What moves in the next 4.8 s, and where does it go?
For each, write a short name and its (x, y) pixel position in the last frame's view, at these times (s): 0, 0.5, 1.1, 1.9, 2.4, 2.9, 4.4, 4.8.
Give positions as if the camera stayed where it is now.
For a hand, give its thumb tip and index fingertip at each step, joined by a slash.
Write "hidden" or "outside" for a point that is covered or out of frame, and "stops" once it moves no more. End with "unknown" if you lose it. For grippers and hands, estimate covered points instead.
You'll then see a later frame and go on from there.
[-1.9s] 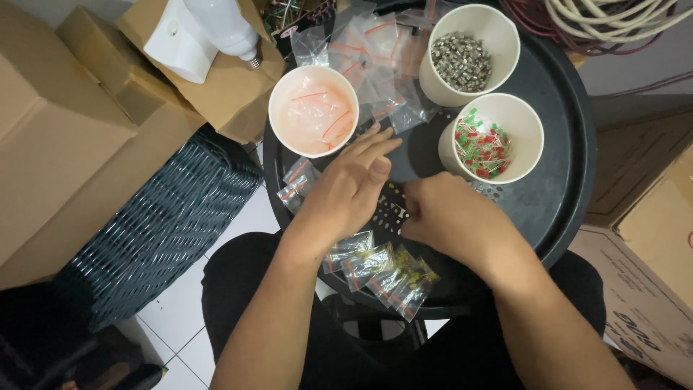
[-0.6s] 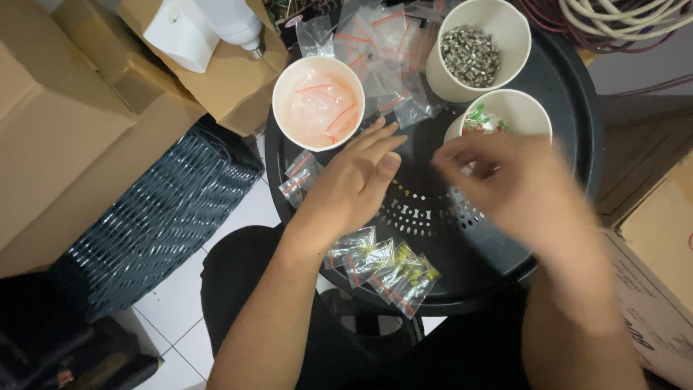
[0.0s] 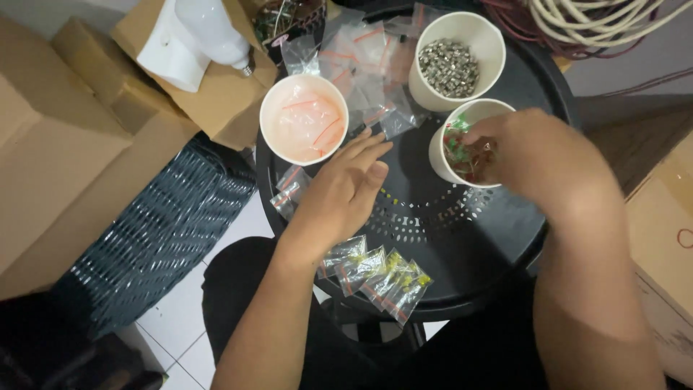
right hand: (490, 176)/(466, 149) (488, 129)/(478, 145) (474, 172)/(505, 169) (475, 136)/(466, 122) (479, 126)/(464, 113) (507, 171)/(494, 177) (479, 152)/(469, 145) (487, 136)/(479, 121)

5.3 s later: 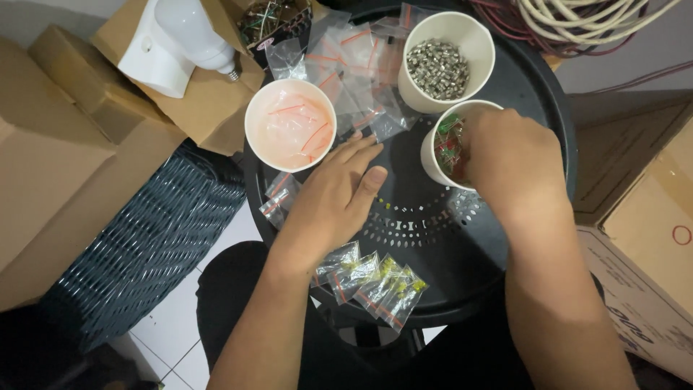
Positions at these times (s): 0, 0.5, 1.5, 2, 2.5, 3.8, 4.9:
right hand: (471, 172)/(488, 164) (476, 170)/(475, 153) (425, 206)/(423, 215) (410, 203)/(416, 210) (470, 116)/(497, 131) (476, 161)/(474, 161) (430, 203)/(425, 198)

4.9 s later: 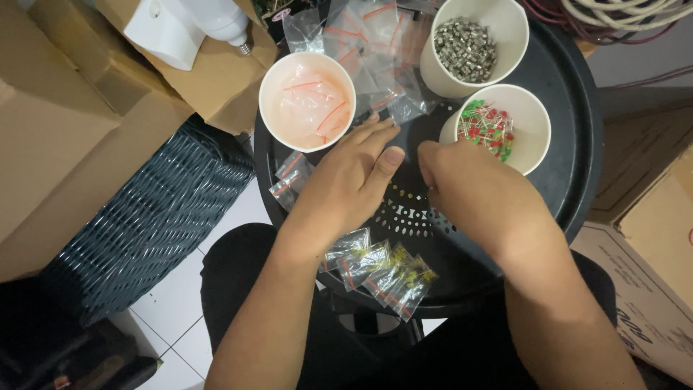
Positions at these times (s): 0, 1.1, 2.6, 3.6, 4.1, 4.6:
right hand: (448, 192)/(443, 187) (448, 204)/(435, 200) (500, 166)/(504, 143) (507, 135)/(513, 127) (498, 149)/(499, 148) (506, 144)/(523, 130)

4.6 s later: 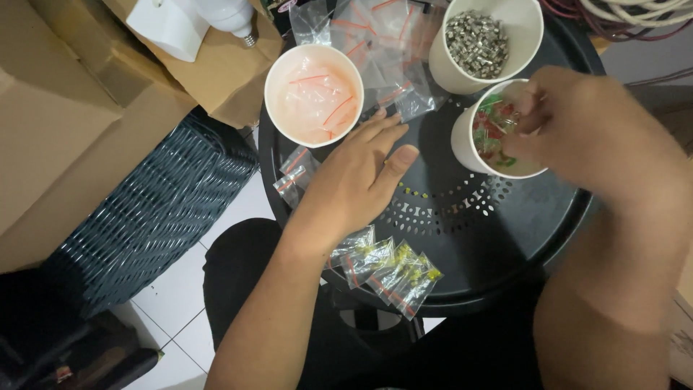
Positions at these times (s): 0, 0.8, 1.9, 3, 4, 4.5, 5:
right hand: (518, 143)/(536, 130) (521, 152)/(524, 141) (519, 127)/(530, 111) (523, 127)/(525, 125) (535, 132)/(526, 122) (506, 160)/(519, 144) (529, 123)/(545, 115)

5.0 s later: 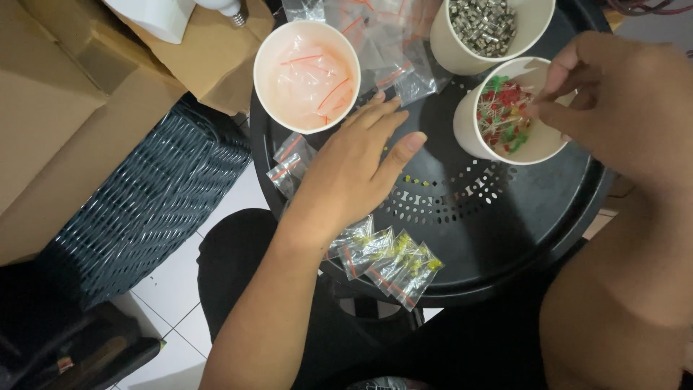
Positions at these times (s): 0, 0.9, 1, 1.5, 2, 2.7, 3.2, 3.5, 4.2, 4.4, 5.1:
yellow LED: hidden (502, 103) (499, 104) (442, 134) (416, 116) (430, 126) hidden hidden hidden hidden (443, 183)
left hand: (420, 137)/(408, 114) (421, 136)/(408, 113) (422, 137)/(408, 112) (440, 151)/(437, 114) (423, 126)/(427, 107) (442, 137)/(440, 121) (455, 134)/(453, 116) (453, 167)/(456, 147) (456, 177)/(453, 177) (452, 179)/(451, 178) (468, 176)/(447, 158)
right hand: (539, 105)/(557, 96) (522, 90)/(553, 66) (517, 95)/(549, 68) (471, 111)/(519, 73) (470, 107)/(502, 80) (458, 125)/(453, 146) (500, 115)/(489, 117) (506, 81)/(508, 77) (515, 72)/(513, 64) (518, 71)/(516, 65) (543, 125)/(541, 117)

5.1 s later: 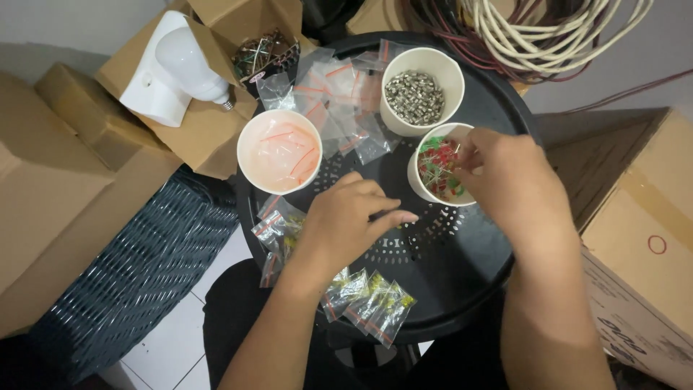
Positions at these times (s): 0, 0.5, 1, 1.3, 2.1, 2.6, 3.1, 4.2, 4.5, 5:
yellow LED: hidden hidden hidden hidden hidden hidden hidden (410, 177) (418, 200) hidden
left hand: (413, 219)/(400, 205) (409, 218)/(399, 201) (405, 213)/(396, 203) (403, 213)/(395, 204) (411, 213)/(397, 204) (409, 211)/(401, 204) (409, 210)/(400, 202) (410, 189)/(406, 181) (416, 200)/(414, 196) (401, 231)/(393, 231)
right hand: (470, 174)/(468, 168) (469, 174)/(459, 158) (484, 171)/(478, 155) (468, 169)/(466, 161) (461, 171)/(469, 153) (451, 144)/(447, 136) (439, 169)/(441, 156) (417, 166)/(408, 163) (468, 117)/(465, 117) (491, 103)/(484, 103)

